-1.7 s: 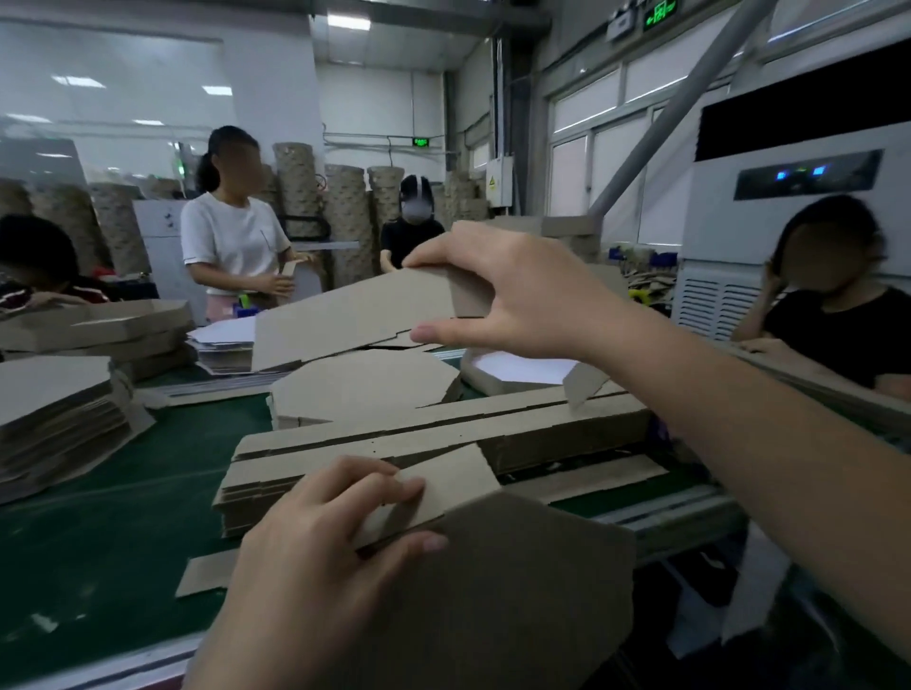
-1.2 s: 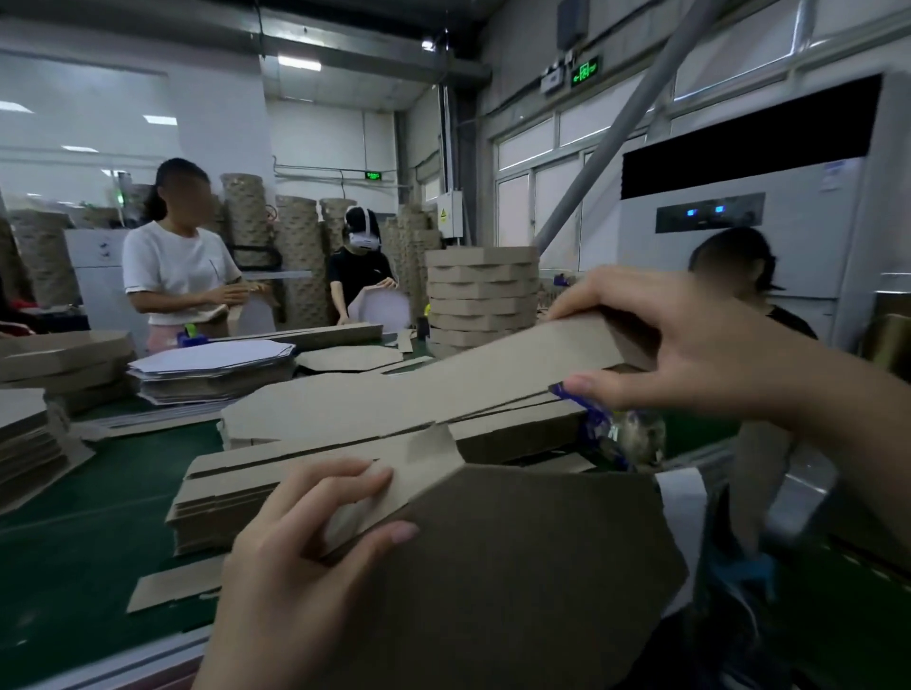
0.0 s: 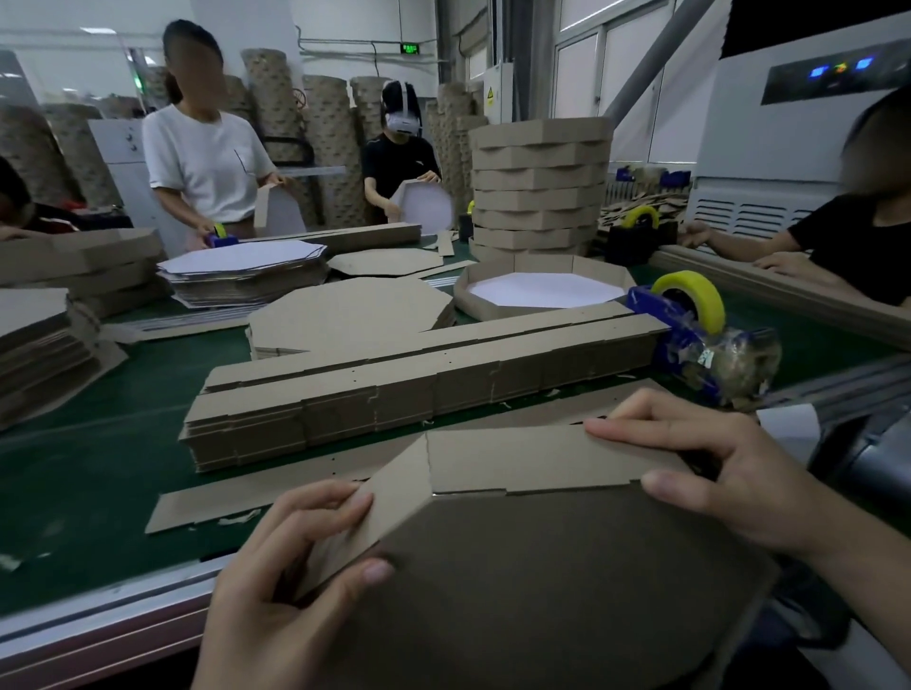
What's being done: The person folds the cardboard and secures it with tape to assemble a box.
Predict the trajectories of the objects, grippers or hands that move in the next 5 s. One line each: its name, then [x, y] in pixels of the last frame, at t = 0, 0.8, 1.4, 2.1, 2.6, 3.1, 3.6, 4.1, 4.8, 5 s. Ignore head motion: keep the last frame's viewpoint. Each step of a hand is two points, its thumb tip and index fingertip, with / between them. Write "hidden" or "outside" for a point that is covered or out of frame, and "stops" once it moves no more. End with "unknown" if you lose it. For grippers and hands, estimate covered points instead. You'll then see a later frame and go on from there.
octagonal cardboard box with side strip: [520, 590] [532, 552] [544, 544] [539, 541] [557, 526] [570, 529] [569, 512] [569, 507] [571, 522] [559, 530]
left hand: [390, 573]/[386, 507] [550, 463]/[572, 430] [535, 462]/[548, 428] [509, 478]/[476, 407] [563, 450]/[578, 435] [568, 442]/[582, 434] [564, 442]/[581, 432] [562, 438]/[578, 426] [573, 447]/[575, 443] [579, 452]/[571, 456]
right hand: [628, 480]/[582, 427] [609, 430]/[556, 415] [602, 465]/[556, 410] [615, 457]/[569, 407] [605, 457]/[562, 412] [743, 305]/[740, 326] [738, 317]/[743, 320] [782, 331]/[800, 338] [755, 352]/[754, 360] [682, 398]/[660, 404]

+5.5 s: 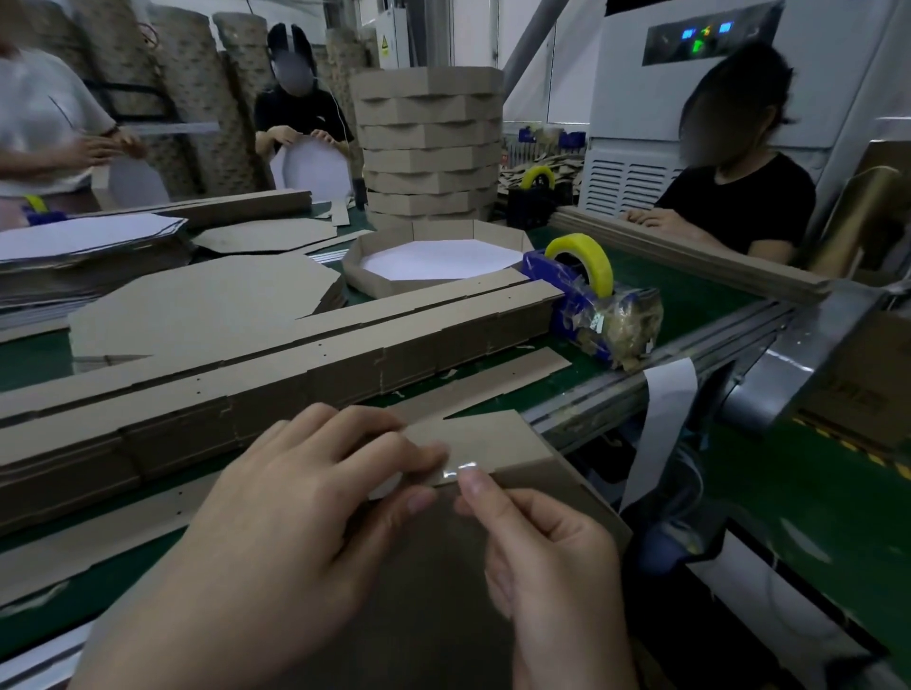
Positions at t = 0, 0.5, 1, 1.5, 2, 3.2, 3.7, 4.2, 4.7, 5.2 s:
octagonal cardboard box with side strip: [399, 583] [402, 583] [392, 578] [405, 589] [419, 576] [392, 598] [390, 586] [390, 576] [381, 594] [376, 601]
piece of clear tape: [458, 462] [457, 484] hidden hidden hidden hidden hidden hidden hidden hidden
piece of clear tape: hidden hidden hidden hidden hidden hidden hidden hidden [569, 320] [442, 418]
left hand: [429, 492]/[437, 473] [438, 492]/[473, 468] [482, 488]/[452, 482] [425, 552]/[403, 417] [516, 508]/[468, 407] [505, 488]/[461, 368] [499, 479]/[456, 364] [487, 459]/[453, 357] [486, 471]/[415, 401] [481, 490]/[410, 415]
right hand: [462, 489]/[437, 505] [465, 542]/[442, 599] [494, 540]/[487, 569] [499, 441]/[475, 409] [554, 481]/[533, 432] [646, 276]/[653, 278] [664, 296]/[684, 307] [653, 315]/[650, 326] [583, 324]/[584, 331] [468, 415]/[477, 418]

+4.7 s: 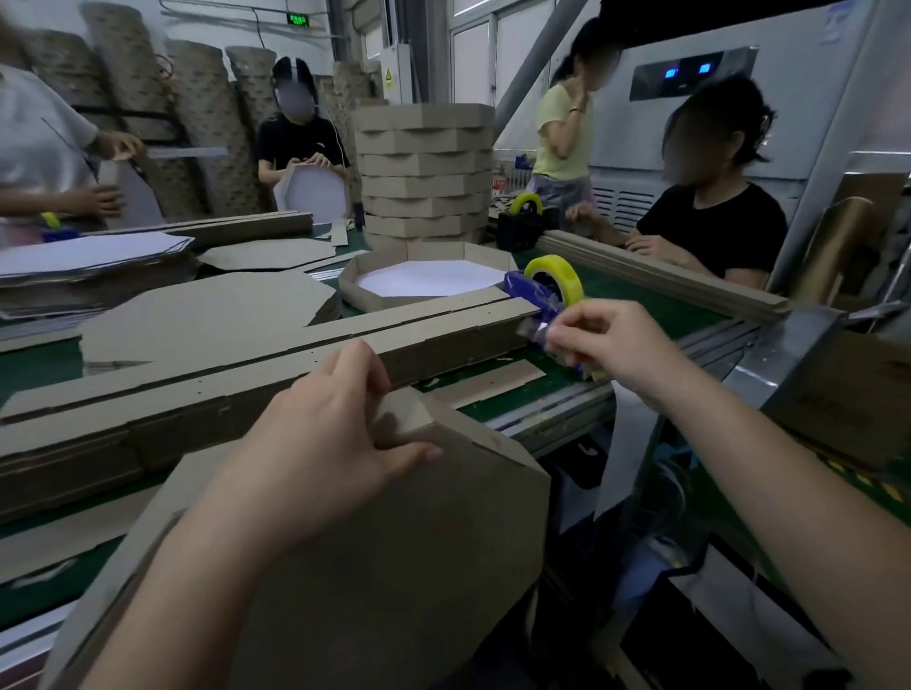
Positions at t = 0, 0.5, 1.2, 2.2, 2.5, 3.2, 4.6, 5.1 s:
octagonal cardboard box with side strip: [349, 555] [343, 557] [339, 560] [354, 544] [355, 530] [365, 522] [344, 531] [344, 529]
piece of clear tape: [532, 330] [409, 408] [397, 426] hidden hidden hidden hidden hidden
piece of clear tape: hidden hidden hidden hidden hidden hidden [412, 366] [407, 398]
left hand: [444, 454]/[386, 393] [437, 466]/[381, 405] [427, 463]/[406, 419] [435, 437]/[445, 415] [442, 422]/[454, 402] [442, 430]/[450, 414] [444, 451]/[382, 407] [444, 454]/[381, 401]
right hand: [545, 334]/[545, 340] [433, 407]/[439, 409] [437, 412]/[441, 420] [504, 338]/[524, 348] [593, 299]/[603, 316] [611, 295]/[612, 300] [434, 367]/[440, 377] [425, 385]/[436, 394]

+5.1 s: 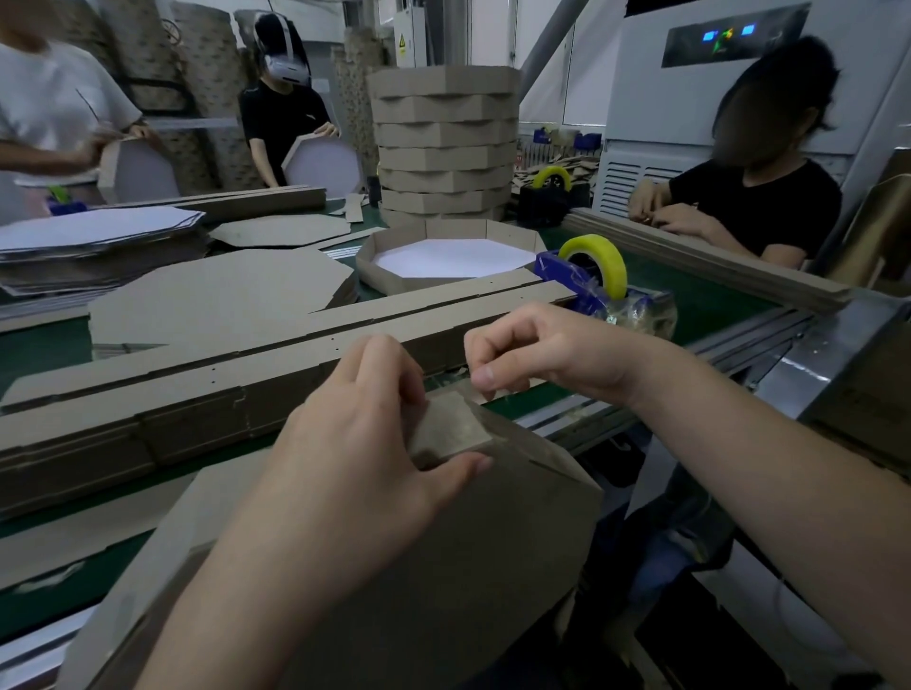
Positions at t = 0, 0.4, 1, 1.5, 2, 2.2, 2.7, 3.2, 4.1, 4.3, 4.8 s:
octagonal cardboard box with side strip: [384, 562] [384, 565] [384, 576] [374, 591] [424, 614] [390, 642] [405, 598] [378, 613] [398, 583] [391, 579] [407, 585]
piece of clear tape: [448, 401] [439, 424] [458, 440] hidden hidden hidden hidden hidden hidden hidden hidden
left hand: [499, 473]/[423, 408] [499, 475]/[475, 403] [493, 481]/[461, 443] [497, 499]/[478, 423] [357, 552]/[366, 452] [385, 556]/[396, 440] [332, 574]/[333, 427] [417, 504]/[435, 443] [428, 493]/[469, 447] [419, 482]/[457, 449] [456, 470]/[483, 430]
right hand: [468, 386]/[484, 399] [471, 402]/[485, 413] [471, 421]/[519, 436] [523, 460]/[516, 475] [511, 374]/[508, 409] [428, 397]/[419, 428] [524, 408]/[489, 406] [441, 431]/[426, 414] [457, 426]/[446, 432] [450, 426]/[444, 434] [613, 266]/[610, 271]

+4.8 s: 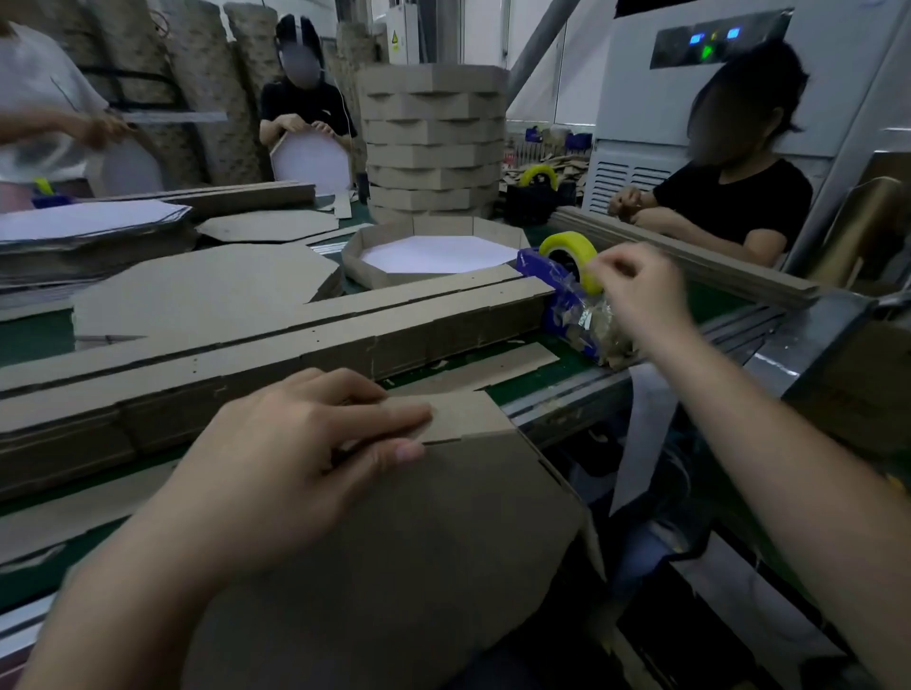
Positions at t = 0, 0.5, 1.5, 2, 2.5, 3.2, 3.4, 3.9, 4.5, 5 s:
octagonal cardboard box with side strip: [370, 555] [377, 538] [377, 538] [366, 551] [367, 562] [348, 574] [346, 575] [327, 592] [347, 576] [364, 530]
piece of clear tape: hidden hidden [640, 341] [426, 430] [426, 441] [423, 467] hidden hidden hidden hidden
left hand: [417, 447]/[449, 414] [424, 443]/[446, 417] [425, 441]/[442, 415] [409, 458]/[420, 432] [408, 471]/[415, 432] [441, 454]/[402, 465] [430, 463]/[399, 463] [505, 500]/[495, 416] [406, 479]/[425, 457] [426, 436]/[442, 427]
right hand: [586, 262]/[583, 266] [620, 289]/[619, 293] [647, 337]/[651, 344] [418, 456]/[425, 469] [433, 457]/[407, 482] [421, 482]/[396, 508] [440, 486]/[419, 532] [503, 434]/[476, 431] [443, 407]/[442, 431] [638, 259]/[637, 267]

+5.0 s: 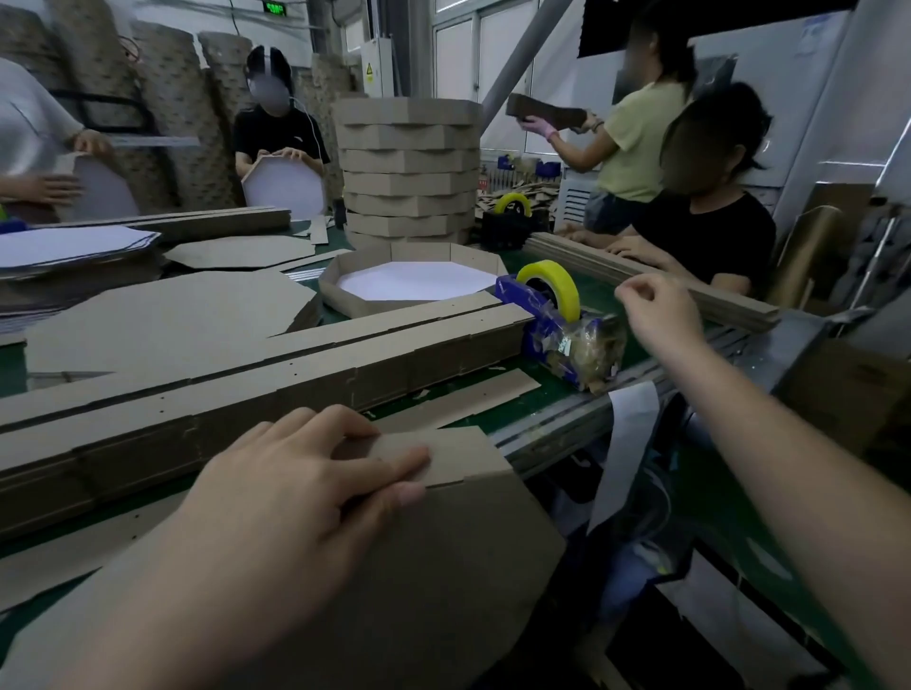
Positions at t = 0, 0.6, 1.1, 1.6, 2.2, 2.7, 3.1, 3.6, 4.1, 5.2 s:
octagonal cardboard box with side strip: [349, 583] [366, 559] [369, 550] [379, 550] [348, 590] [342, 615] [344, 617] [327, 617] [294, 644] [362, 584]
piece of clear tape: hidden hidden hidden hidden [513, 413] [429, 480] [423, 497] hidden hidden hidden
left hand: [414, 479]/[429, 466] [415, 469]/[433, 454] [411, 469]/[427, 454] [417, 465]/[435, 451] [421, 483]/[416, 481] [405, 504]/[412, 486] [390, 509]/[429, 480] [416, 479]/[380, 506] [470, 510]/[479, 419] [411, 512]/[439, 497]
right hand: [613, 286]/[612, 294] [596, 313]/[605, 314] [621, 312]/[639, 321] [630, 341]/[649, 354] [521, 420]/[518, 428] [433, 501]/[425, 530] [418, 540]/[400, 537] [421, 548]/[430, 595] [480, 485]/[442, 442] [468, 420]/[435, 442]

